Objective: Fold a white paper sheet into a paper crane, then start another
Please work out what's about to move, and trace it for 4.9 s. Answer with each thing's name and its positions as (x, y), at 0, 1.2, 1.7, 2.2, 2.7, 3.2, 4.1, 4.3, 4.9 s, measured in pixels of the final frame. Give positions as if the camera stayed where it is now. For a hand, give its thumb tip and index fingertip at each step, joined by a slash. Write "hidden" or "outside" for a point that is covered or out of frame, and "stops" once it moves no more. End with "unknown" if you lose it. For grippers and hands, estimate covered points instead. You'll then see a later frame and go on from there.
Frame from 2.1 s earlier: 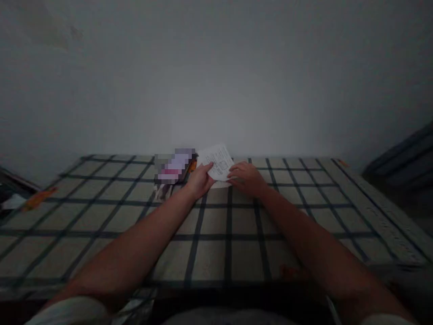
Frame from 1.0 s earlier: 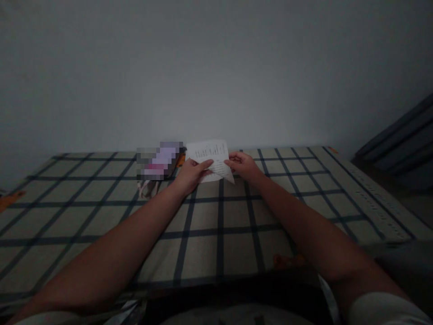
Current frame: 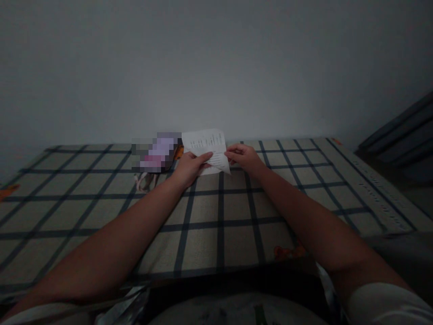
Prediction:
left hand: (213, 155)/(211, 148) (204, 145)/(203, 151) (196, 141)/(198, 143) (216, 157)/(217, 155) (216, 156)/(216, 154) (218, 158)/(218, 158) (205, 145)/(206, 155) (202, 145)/(200, 149) (200, 143)/(198, 144)

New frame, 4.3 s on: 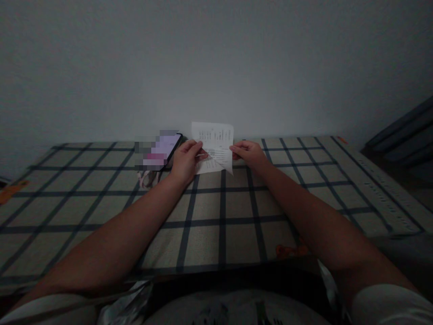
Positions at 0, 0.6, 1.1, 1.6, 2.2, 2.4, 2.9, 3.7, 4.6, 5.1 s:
white printed paper sheet: (216, 144) (218, 144) (213, 144) (208, 141) (205, 139) (206, 139) (210, 142) (216, 138) (204, 138) (199, 135)
left hand: (204, 143)/(202, 147) (202, 140)/(200, 142) (218, 154)/(219, 154) (214, 150)/(213, 152) (219, 156)/(219, 156) (219, 156)/(218, 158) (222, 160)/(220, 161) (224, 161)/(218, 167) (223, 159)/(220, 159) (221, 156)/(217, 159)
right hand: (229, 148)/(232, 152) (231, 147)/(233, 150) (228, 149)/(229, 152) (226, 156)/(225, 157) (225, 155)/(224, 157) (225, 159)/(224, 159) (226, 153)/(227, 155) (229, 147)/(232, 150) (223, 160)/(225, 161) (223, 160)/(223, 162)

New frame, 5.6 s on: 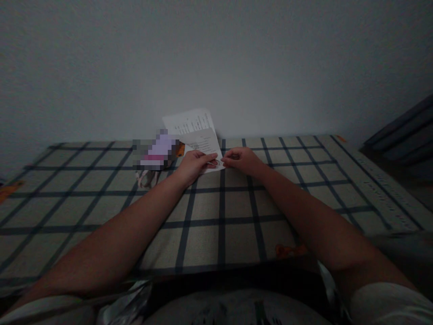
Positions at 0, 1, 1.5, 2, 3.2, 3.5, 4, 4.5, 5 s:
white printed paper sheet: (197, 135) (187, 141) (204, 145) (216, 154) (222, 162) (223, 163) (224, 166) stops
left hand: (219, 156)/(217, 158) (214, 148)/(219, 152) (206, 144)/(210, 141) (215, 153)/(215, 150) (217, 153)/(216, 153) (218, 156)/(216, 156) (220, 157)/(219, 157) stops
right hand: (221, 161)/(224, 163) (224, 152)/(224, 153) (237, 146)/(244, 144) (236, 141)/(244, 141) (233, 143)/(232, 143) (232, 145)/(232, 146) (231, 148)/(231, 148) (239, 137)/(239, 140) (240, 136)/(241, 136)

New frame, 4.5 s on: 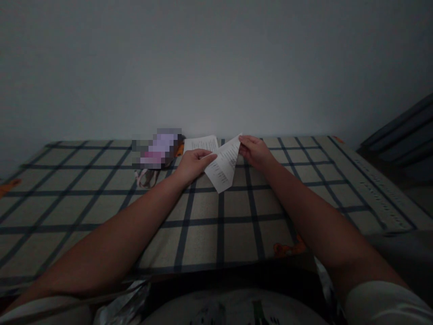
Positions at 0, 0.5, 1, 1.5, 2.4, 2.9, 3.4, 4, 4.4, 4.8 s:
white printed paper sheet: (223, 165) (224, 167) (224, 166) (224, 168) (226, 165) (226, 164) (222, 164) (222, 162) (220, 159) (219, 157)
right hand: (239, 137)/(238, 140) (239, 137)/(240, 136) (240, 133)/(239, 136) (239, 135)/(242, 138) (230, 147)/(232, 149) (230, 146)/(232, 150) (227, 150)/(226, 152) (226, 152)/(228, 154) stops

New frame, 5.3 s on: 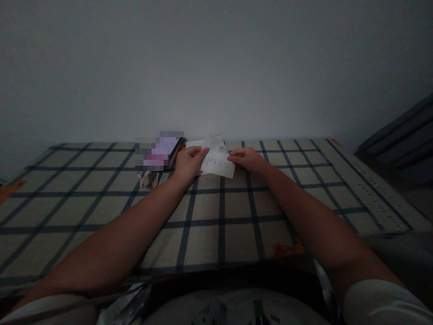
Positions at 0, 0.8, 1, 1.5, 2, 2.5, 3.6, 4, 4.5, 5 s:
white printed paper sheet: (216, 156) (215, 156) (223, 165) (224, 170) (225, 171) (224, 173) (223, 174) (224, 172) (224, 168) (224, 162)
left hand: (210, 149)/(208, 152) (211, 151)/(207, 155) (219, 159)/(214, 161) (220, 162)/(216, 164) (222, 164)/(217, 167) (222, 166)/(216, 169) (222, 166)/(222, 164) (222, 164)/(220, 161) (219, 159)/(218, 157) (218, 157)/(217, 154)
right hand: (227, 159)/(226, 161) (230, 160)/(230, 162) (229, 154)/(227, 156) (229, 154)/(229, 156) (231, 152)/(230, 152) (236, 145)/(239, 147) (235, 146)/(236, 144) (232, 150)/(234, 151) (230, 151)/(233, 155) (229, 154)/(230, 156)

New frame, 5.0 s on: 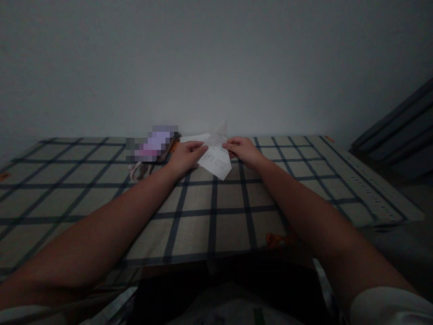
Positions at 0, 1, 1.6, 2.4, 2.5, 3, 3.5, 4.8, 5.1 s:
white printed paper sheet: (216, 153) (213, 145) (210, 142) (217, 152) (216, 154) (217, 158) (218, 162) (212, 142) (213, 141)
left hand: (209, 148)/(210, 147) (205, 143)/(204, 141) (201, 141)/(200, 140) (210, 149)/(210, 148) (210, 150)/(211, 148) (211, 152)/(211, 153) (212, 154)/(211, 154) (204, 144)/(201, 143) (203, 144)/(200, 139)
right hand: (221, 146)/(222, 148) (221, 150)/(224, 151) (223, 151)/(222, 148) (223, 147)/(224, 147) (224, 145)/(224, 146) (225, 140)/(227, 145) (226, 142)/(229, 139) (225, 145)/(225, 136) (225, 142)/(224, 139)

